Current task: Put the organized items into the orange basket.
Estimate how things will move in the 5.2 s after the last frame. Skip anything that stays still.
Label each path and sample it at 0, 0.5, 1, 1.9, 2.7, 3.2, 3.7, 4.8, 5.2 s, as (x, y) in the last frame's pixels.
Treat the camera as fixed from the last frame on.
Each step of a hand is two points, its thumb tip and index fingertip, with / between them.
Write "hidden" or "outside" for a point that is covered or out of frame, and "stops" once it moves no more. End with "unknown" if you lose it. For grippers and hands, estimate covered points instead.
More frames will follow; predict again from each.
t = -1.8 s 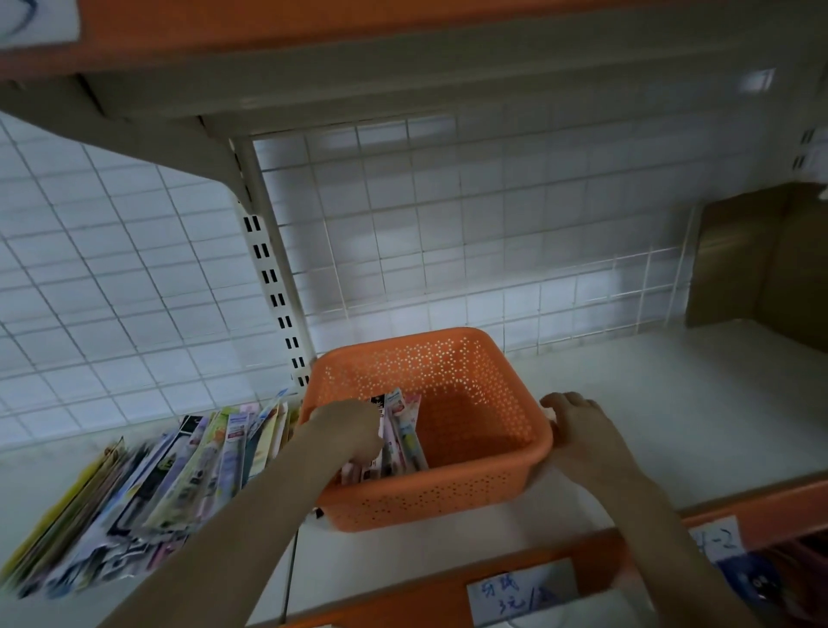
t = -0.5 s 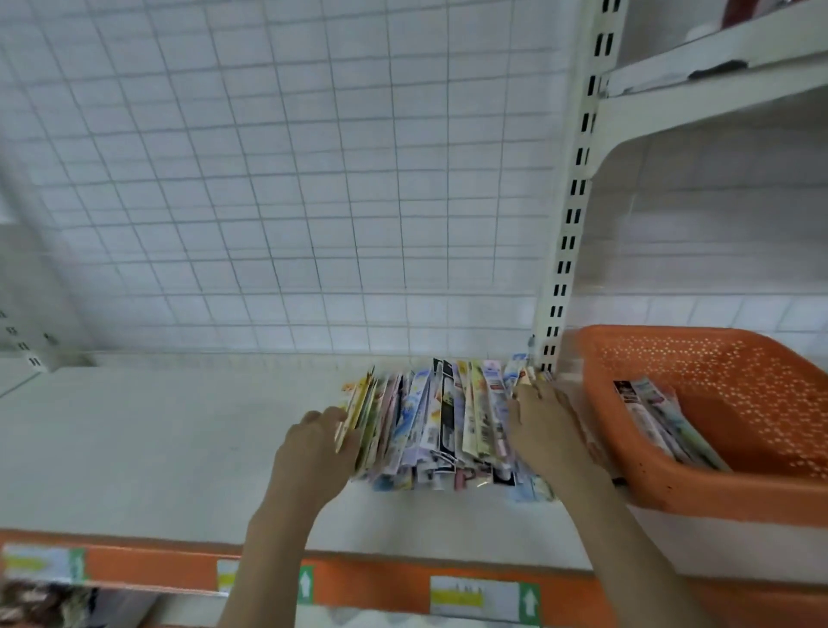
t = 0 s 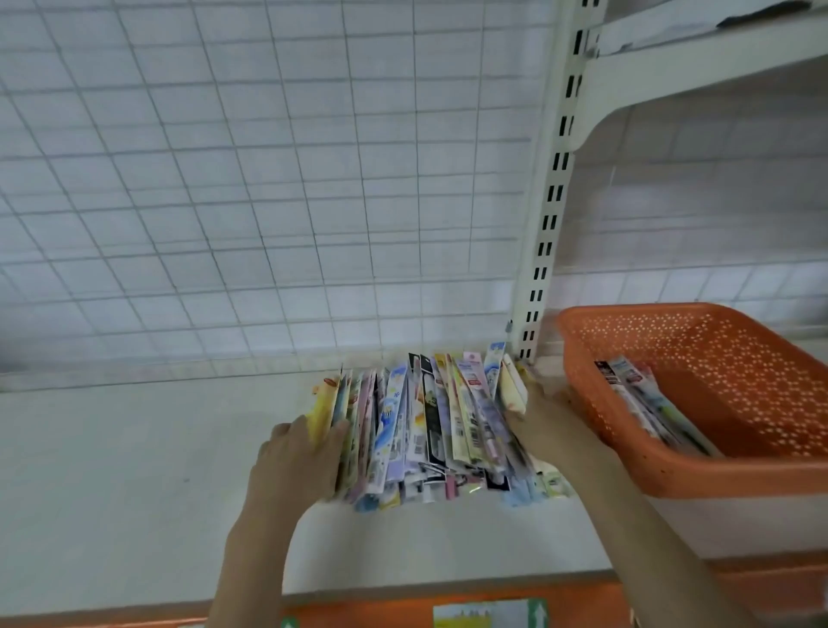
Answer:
bunch of cream and blue pen refill packets: (520, 412) (518, 396) (519, 389) (537, 363) (717, 383) (726, 406) stops
bunch of yellow-edged pen refill packets: (331, 427) (341, 423) (351, 425) (316, 365) (518, 369) (623, 321) (674, 331) (653, 407) (653, 407)
left hand: (340, 421)/(312, 427) (349, 434)/(331, 443) (366, 437)/(346, 439) (328, 403)/(312, 383) (539, 415)/(530, 399) (635, 365)/(627, 341) (692, 363)/(646, 313) (613, 387)/(586, 369) (382, 441)/(373, 435)
right hand: (503, 404)/(526, 375) (525, 412)/(533, 377) (532, 399)/(535, 369) (533, 354)/(543, 308) (725, 383)/(729, 314) outside/(807, 332) (822, 438)/(798, 435) (786, 354)/(757, 342) (541, 391)/(520, 381)

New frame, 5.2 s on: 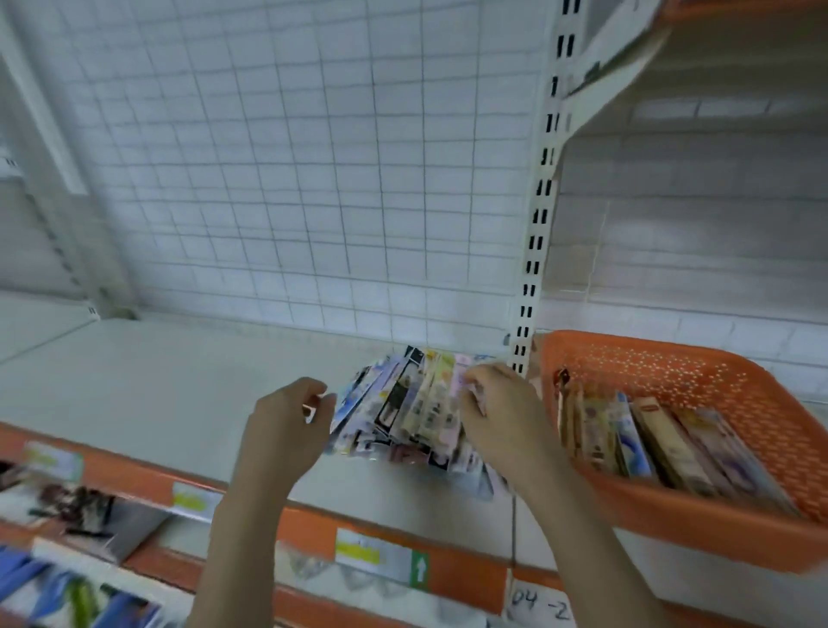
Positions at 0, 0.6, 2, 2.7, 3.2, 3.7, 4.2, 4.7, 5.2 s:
bunch of pen refill packets with green top: hidden (461, 420) (489, 432) (485, 360) (506, 343) (685, 356) (656, 422) (664, 436) (664, 436)
bunch of purple and pink pen refill packets: hidden (346, 407) (367, 397) (379, 401) (365, 371) (402, 328) (452, 354) (497, 344) (599, 398)
left hand: (327, 389)/(326, 386) (290, 380)/(291, 374) (355, 385)/(348, 380) (407, 397)/(365, 385) (383, 373)/(363, 364) (425, 326)/(402, 320) (472, 359)/(451, 352) (523, 350)/(496, 340) (605, 389)/(600, 306)
right hand: (463, 380)/(457, 372) (485, 419)/(478, 416) (475, 428)/(494, 405) (468, 360)/(486, 313) (488, 342)/(512, 293) (660, 342)/(700, 307) (637, 416)/(679, 366) (691, 409)/(709, 385) (808, 438)/(798, 423)

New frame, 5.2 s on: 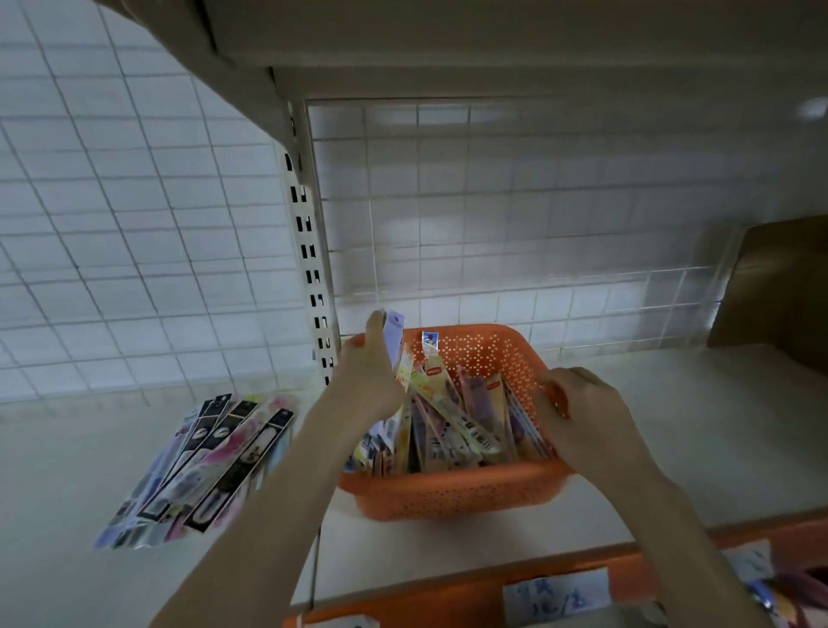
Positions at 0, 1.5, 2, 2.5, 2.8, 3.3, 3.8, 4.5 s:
bunch of black and pastel pen refill packets: (204, 471) (204, 471) (135, 476) (150, 474) (119, 475) (186, 455) (156, 425) (392, 357)
left hand: (392, 384)/(377, 305) (40, 501)/(46, 496) (45, 503)/(87, 493) (73, 504)/(91, 478) (69, 503)/(88, 484) (73, 499)/(90, 473) (73, 500)/(89, 472) (211, 479)/(214, 453)
right hand: (537, 387)/(534, 374) (187, 447)/(257, 417) (141, 443)/(226, 413) (210, 445)/(259, 431) (107, 474)/(219, 412) (223, 472)/(250, 426) (194, 422)/(221, 360) (399, 377)/(425, 308)

